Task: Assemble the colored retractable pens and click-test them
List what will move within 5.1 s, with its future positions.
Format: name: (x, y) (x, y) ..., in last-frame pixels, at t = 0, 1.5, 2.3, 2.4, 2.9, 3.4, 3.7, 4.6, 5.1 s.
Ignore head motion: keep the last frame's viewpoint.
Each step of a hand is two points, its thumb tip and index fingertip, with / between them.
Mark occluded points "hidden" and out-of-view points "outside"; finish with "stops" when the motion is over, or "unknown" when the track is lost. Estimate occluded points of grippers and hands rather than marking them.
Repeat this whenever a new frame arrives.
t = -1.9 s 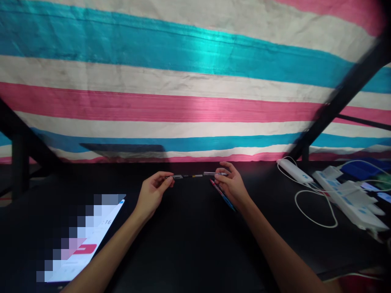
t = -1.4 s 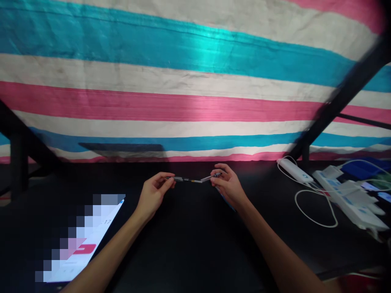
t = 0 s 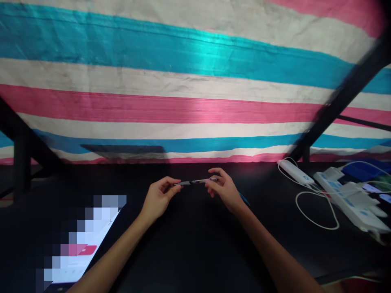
clear pen with grey grip: (197, 181) (194, 182) (187, 191) (186, 192) (190, 193) (218, 190) (225, 195) (225, 196) (230, 189)
left hand: (182, 187)/(181, 183) (179, 184)/(178, 181) (169, 176)/(161, 191) (168, 176)/(160, 193) (171, 183)/(164, 201) (211, 232)/(207, 224) (202, 215)/(199, 215) (200, 213)/(196, 216) (200, 213)/(196, 215)
right hand: (208, 181)/(208, 176) (206, 183)/(207, 189) (198, 196)/(201, 202) (198, 193)/(203, 206) (203, 187)/(212, 200) (227, 165)/(219, 171) (232, 166)/(234, 181) (235, 166)/(235, 182) (239, 163)/(235, 174)

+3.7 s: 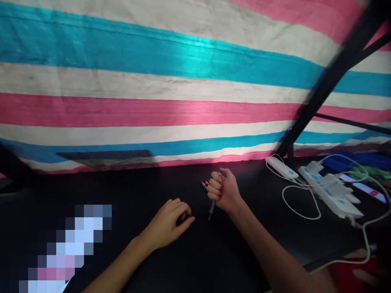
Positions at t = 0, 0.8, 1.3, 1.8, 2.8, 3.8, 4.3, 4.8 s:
clear pen with grey grip: (215, 196) (215, 198) (220, 190) (228, 171) (207, 191) hidden hidden hidden
pink pen with blue grip: (203, 185) (203, 185) (203, 185) (203, 185) hidden (179, 200) (172, 196) (177, 196)
black pen with grey grip: hidden hidden hidden (218, 195) hidden (179, 196) (174, 193) (178, 193)
pen with red grip: (220, 198) (220, 198) (220, 198) (220, 198) hidden (177, 193) (173, 190) (178, 189)
dark pen with blue grip: (226, 191) (226, 191) (226, 191) (226, 191) (199, 187) (174, 186) (169, 186) (175, 185)
left hand: (193, 218)/(189, 218) (191, 217)/(187, 220) (190, 216)/(187, 219) (191, 217)/(187, 221) (182, 205)/(181, 211) (179, 203)/(176, 184) (173, 198)/(172, 182) (174, 199)/(175, 183)
right hand: (221, 167)/(223, 182) (223, 167)/(224, 183) (228, 163)/(224, 175) (224, 174)/(223, 176) (183, 203)/(173, 191) (182, 182)/(180, 175) (172, 199)/(174, 180) (180, 199)/(182, 176)

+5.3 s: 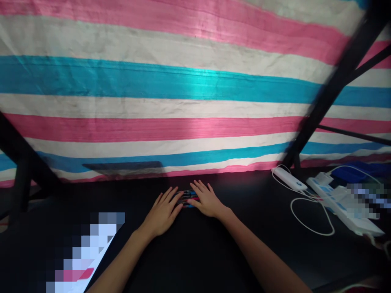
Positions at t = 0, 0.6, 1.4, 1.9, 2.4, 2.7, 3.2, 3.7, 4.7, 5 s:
pink pen with blue grip: (186, 207) (184, 208) (185, 208) (184, 210) (188, 204) (189, 214) (187, 202) (193, 196) (193, 203) (188, 214)
left hand: (181, 206)/(184, 193) (153, 192)/(150, 201) (180, 214)/(179, 211) (180, 215)/(179, 216) (184, 210)/(184, 209) (200, 224)/(196, 217) (185, 206)/(183, 202) (179, 202)/(177, 197) (177, 204)/(181, 198) (176, 204)/(171, 212)
right hand: (189, 200)/(190, 184) (221, 183)/(223, 189) (192, 204)/(195, 204) (192, 213)/(192, 208) (195, 205)/(195, 201) (186, 213)/(186, 207) (199, 204)/(198, 207) (206, 197)/(204, 197) (201, 206)/(201, 210) (196, 217)/(196, 224)

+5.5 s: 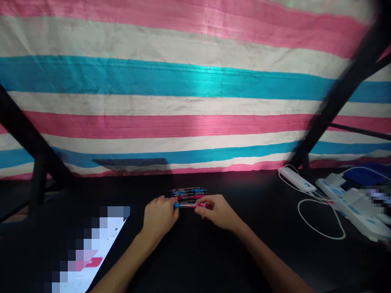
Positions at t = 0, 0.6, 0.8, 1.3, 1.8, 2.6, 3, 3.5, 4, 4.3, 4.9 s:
pink pen with blue grip: (190, 205) (192, 202) (198, 197) (196, 195) (196, 196) (195, 189) (196, 187) (196, 185) (197, 188) (196, 194) (196, 195)
left hand: (175, 203)/(174, 206) (182, 204)/(182, 203) (185, 200)/(185, 196) (183, 197)/(181, 195) (184, 198)/(182, 196) (178, 191)/(179, 190) (177, 191)/(177, 188) (175, 191)/(174, 187) (176, 191)/(175, 188) (184, 197)/(184, 195) (184, 199)/(182, 196)
right hand: (196, 207)/(196, 209) (197, 202)/(198, 211) (203, 197)/(203, 202) (207, 194)/(207, 184) (207, 192)/(207, 192) (213, 191)/(219, 175) (219, 187)/(226, 171) (223, 183)/(230, 169) (221, 185)/(228, 170) (209, 193)/(217, 177) (206, 194)/(206, 199)

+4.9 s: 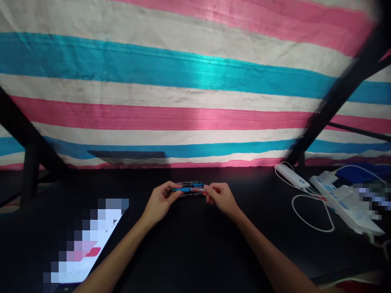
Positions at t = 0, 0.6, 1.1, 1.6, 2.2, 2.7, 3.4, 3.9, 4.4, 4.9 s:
pink pen with blue grip: (195, 190) (196, 192) (196, 191) (194, 191) (192, 193) (197, 203) (197, 190) (210, 182) (210, 184) (216, 183)
left hand: (183, 192)/(181, 190) (184, 193)/(183, 190) (184, 194)/(183, 191) (183, 193)/(182, 191) (179, 185)/(172, 202) (180, 196)/(176, 209) (182, 191)/(174, 206) (191, 202)/(186, 211) (189, 201)/(184, 210) (189, 201)/(183, 211)
right hand: (204, 189)/(204, 194) (203, 190)/(205, 197) (204, 188)/(206, 200) (202, 194)/(203, 190) (202, 196)/(197, 190) (200, 194)/(203, 209) (206, 180)/(201, 185) (221, 154)/(215, 170) (214, 160)/(215, 172) (221, 158)/(221, 171)

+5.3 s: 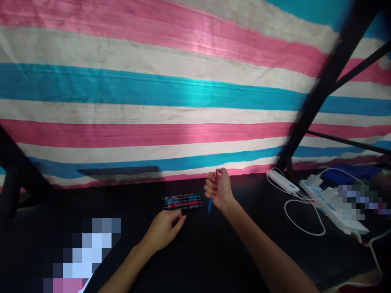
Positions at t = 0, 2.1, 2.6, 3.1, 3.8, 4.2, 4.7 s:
black pen with grey grip: (184, 208) (184, 210) (182, 202) (179, 210) (188, 202) stops
left hand: (184, 217)/(178, 228) (175, 216)/(174, 214) (177, 210)/(177, 210) (187, 212)/(185, 209) (176, 206)/(177, 198) (177, 207)/(178, 200) (177, 208)/(175, 204)

